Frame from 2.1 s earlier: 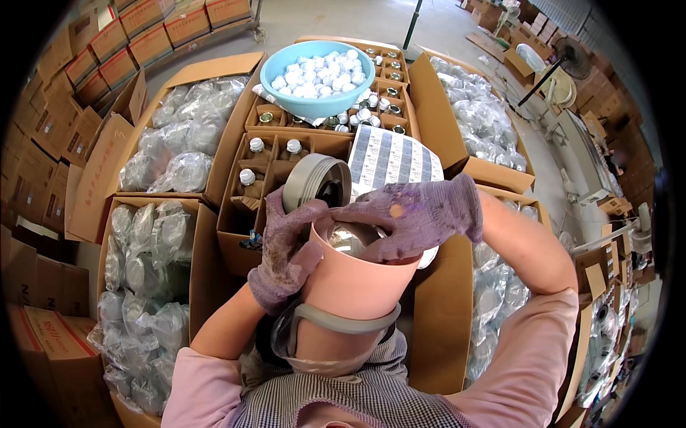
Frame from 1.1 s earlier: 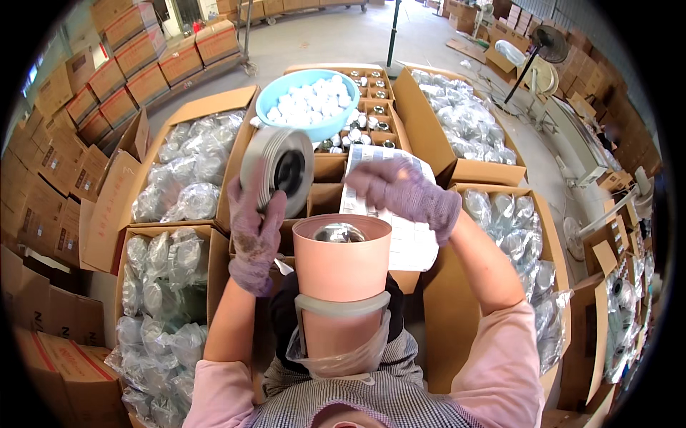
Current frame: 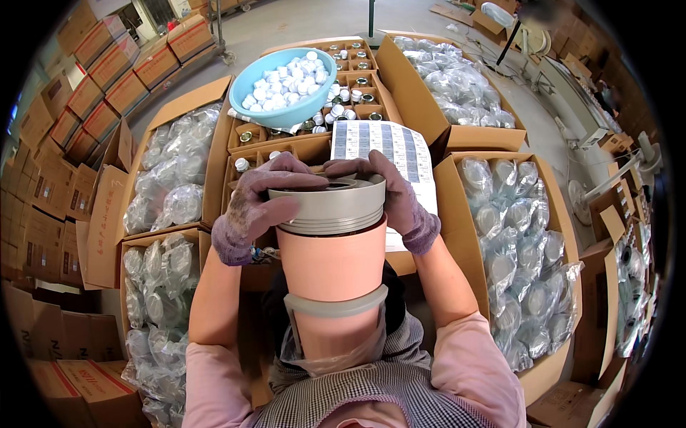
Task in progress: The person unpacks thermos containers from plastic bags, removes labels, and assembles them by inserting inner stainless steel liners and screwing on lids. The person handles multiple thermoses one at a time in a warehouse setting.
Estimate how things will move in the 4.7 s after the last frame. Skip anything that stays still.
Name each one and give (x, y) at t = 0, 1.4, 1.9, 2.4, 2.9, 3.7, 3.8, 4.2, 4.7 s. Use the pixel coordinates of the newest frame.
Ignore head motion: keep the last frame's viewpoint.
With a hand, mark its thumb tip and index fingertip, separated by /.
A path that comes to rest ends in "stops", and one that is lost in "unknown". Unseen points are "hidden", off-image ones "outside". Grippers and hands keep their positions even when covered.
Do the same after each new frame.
pink thermos: (333, 278) (353, 301) (326, 305) (321, 291) (318, 291) (380, 314) (375, 310) (356, 321) (371, 319)
gray threaded thermos base cap: (329, 198) (353, 220) (314, 230) (306, 226) (296, 222) (412, 231) (406, 228) (379, 239) (401, 259)
clear plastic bag: (334, 356) (334, 356) (334, 356) (334, 356) (334, 356) (341, 385) (336, 379) (327, 332) (365, 327)
left hand: (303, 212)/(322, 181) (367, 242)/(345, 238) (277, 210)/(286, 171) (272, 225)/(292, 203) (267, 226)/(284, 224) (344, 354)/(331, 294) (303, 384)/(312, 331) (266, 241)/(274, 235) (361, 325)/(345, 274)
right hand: (374, 152)/(331, 170) (339, 196)/(307, 193) (369, 210)/(323, 179) (335, 252)/(307, 185) (297, 251)/(292, 226) (397, 226)/(414, 210) (403, 228)/(406, 209) (395, 233)/(361, 212) (396, 290)/(368, 245)

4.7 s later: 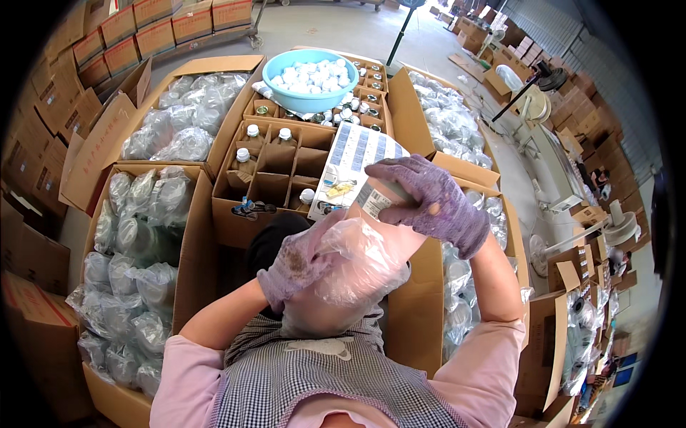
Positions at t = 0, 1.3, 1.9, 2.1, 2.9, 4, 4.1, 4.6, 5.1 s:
pink thermos: (354, 255) (348, 243) (330, 239) (334, 241) (327, 241) (123, 204) (119, 207) (143, 202) (168, 231)
gray threaded thermos base cap: (394, 190) (390, 180) (348, 176) (351, 177) (362, 166) (90, 162) (82, 169) (133, 173) (159, 216)
clear plastic bag: (341, 273) (330, 277) (332, 201) (326, 209) (326, 221) (110, 186) (104, 191) (133, 191) (157, 228)
left hand: (344, 258)/(340, 213) (323, 258)/(321, 221) (264, 134)/(274, 113) (309, 238)/(309, 219) (299, 158)/(308, 137) (123, 224)/(115, 207) (118, 225)/(110, 211) (165, 225)/(164, 230) (205, 255)/(204, 255)
right hand: (385, 218)/(374, 174) (422, 194)/(401, 157) (386, 176)/(386, 154) (382, 164)/(373, 156) (390, 177)/(377, 152) (261, 153)/(255, 147) (243, 158)/(238, 151) (158, 182)/(164, 170) (139, 224)/(131, 199)

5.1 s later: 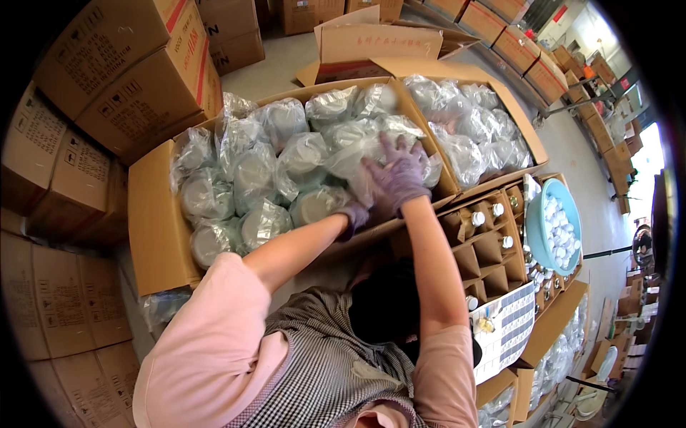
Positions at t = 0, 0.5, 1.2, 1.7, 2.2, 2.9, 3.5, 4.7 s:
pink thermos: (375, 184) (363, 190) (366, 201) (364, 198) hidden hidden hidden hidden
gray threaded thermos base cap: (384, 166) (369, 182) (369, 194) (369, 191) hidden hidden hidden hidden
clear plastic bag: (373, 171) (360, 185) (365, 195) (365, 193) hidden hidden hidden hidden
mint green thermos: (304, 160) (304, 160) (335, 160) (334, 109) (454, 242) (464, 351) (468, 359) (472, 385)
clear plastic bag: (302, 163) (302, 163) (336, 158) (329, 89) (358, 264) (449, 315) (445, 313) (409, 358)
black and white brand sticker: hidden hidden hidden hidden (538, 224) (487, 346) (493, 344) (484, 355)
left hand: (363, 222)/(360, 219) (365, 231)/(359, 226) (314, 162)/(312, 164) (295, 104)/(299, 102) (403, 238)/(418, 218) (452, 303)/(464, 293) (404, 358)/(410, 355) (503, 325)/(515, 312)
right hand: (374, 158)/(391, 132) (346, 193)/(358, 169) (346, 207)/(357, 182) (341, 204)/(352, 177) (555, 239)/(542, 219) (521, 341)/(520, 335) (534, 339)/(529, 332) (520, 355)/(541, 333)

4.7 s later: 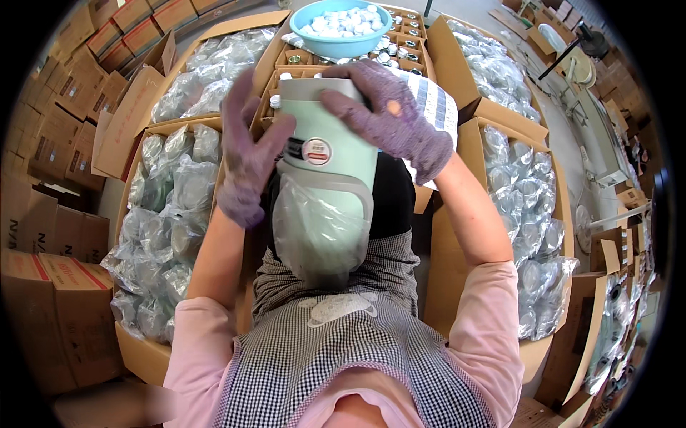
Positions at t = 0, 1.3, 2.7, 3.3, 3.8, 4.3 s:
mint green thermos: (327, 177) (340, 175) (365, 179) (346, 178) (352, 145) (377, 132)
clear plastic bag: (319, 230) (343, 248) (320, 263) (335, 211) (346, 182) (372, 180)
black and white brand sticker: (309, 150) (318, 146) hidden (340, 141) (344, 145) (377, 128)
left hand: (290, 118)/(281, 101) (313, 45)/(303, 80) (452, 112)/(423, 102) (345, 77)/(344, 77) (334, 74)/(332, 94) (342, 54)/(352, 58)
right hand: (323, 103)/(330, 69) (397, 142)/(395, 127) (291, 251)/(278, 237) (371, 148)/(379, 120) (345, 232)/(334, 197) (440, 104)/(438, 82)

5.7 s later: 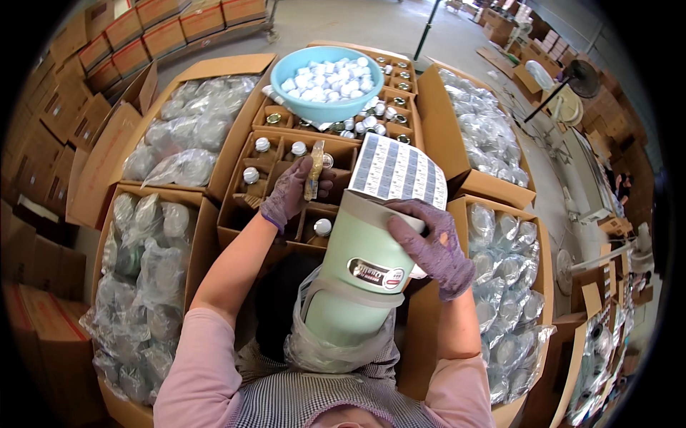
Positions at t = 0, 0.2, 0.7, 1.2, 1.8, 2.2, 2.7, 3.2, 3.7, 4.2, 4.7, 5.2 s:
mint green thermos: (359, 284) (355, 277) (354, 279) (351, 280) (346, 277) (346, 275) (350, 279) (346, 274) (348, 265) stops
small blade with yellow taped handle: (315, 169) (296, 169) (251, 198) (222, 226) (296, 253) (313, 256) (287, 245) (265, 236) (248, 228) (274, 203) (233, 207) (228, 226)
black and white brand sticker: (375, 274) (374, 270) (380, 264) (377, 260) (362, 261) (361, 264) (336, 311) hidden hidden hidden hidden hidden
small blue and white label: hidden (295, 190) (254, 219) (229, 248) hidden hidden hidden hidden (247, 249) (286, 221) (271, 220) (264, 239)
left hand: (311, 157)/(326, 163) (285, 155)/(307, 160) (244, 191)/(260, 185) (220, 221)/(232, 211) (305, 261)/(308, 251) (330, 268)/(319, 256) (298, 294)/(288, 284) (252, 242)/(234, 249) (241, 212)/(256, 211) (263, 196)/(269, 188) (217, 202)/(223, 195) (213, 221)/(218, 218)
right hand: (390, 224)/(390, 211) (386, 218)/(385, 208) (390, 212)/(390, 205) (386, 211)/(390, 202) (363, 208)/(376, 202) (363, 210)/(373, 209) (368, 207)/(380, 202) (386, 201)/(379, 189) (340, 178)/(329, 178) (284, 191)/(286, 190) (274, 206)/(276, 207) (270, 242)/(273, 216)

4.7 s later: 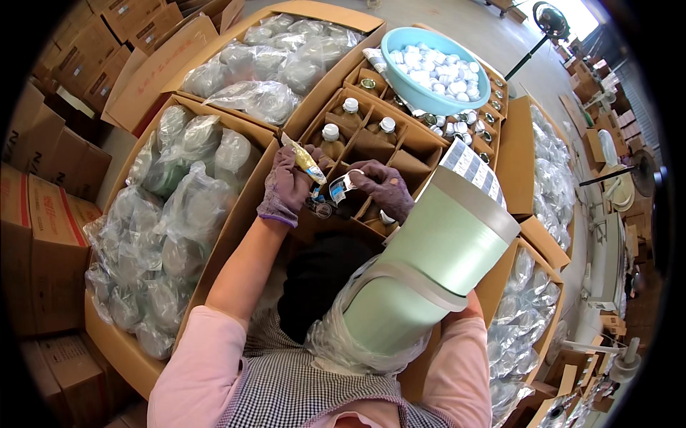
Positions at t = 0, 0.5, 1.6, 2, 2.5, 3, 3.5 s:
mint green thermos: (416, 270) (416, 270) (416, 270) (414, 263) (420, 298) (417, 304) (418, 312)
clear plastic bag: (359, 342) (359, 342) (359, 342) (361, 344) (354, 358) (363, 368) (359, 365)
small blade with yellow taped handle: (304, 159) (291, 178) (286, 180) (283, 180) (318, 240) (372, 329) hidden
small blue and white label: (341, 188) (318, 201) (317, 200) (317, 200) (317, 200) (317, 200) hidden
left hand: (288, 148)/(297, 142) (276, 167)/(282, 165) (266, 167)/(273, 166) (273, 163)/(279, 158) (396, 251)/(399, 244) (379, 330)/(381, 307) (413, 256)/(414, 252)
right hand: (353, 176)/(352, 178) (325, 208)/(337, 182) (335, 222)/(328, 204) (488, 159)/(450, 145) (531, 262)/(510, 267) (487, 233)/(473, 207) (481, 247)/(478, 231)

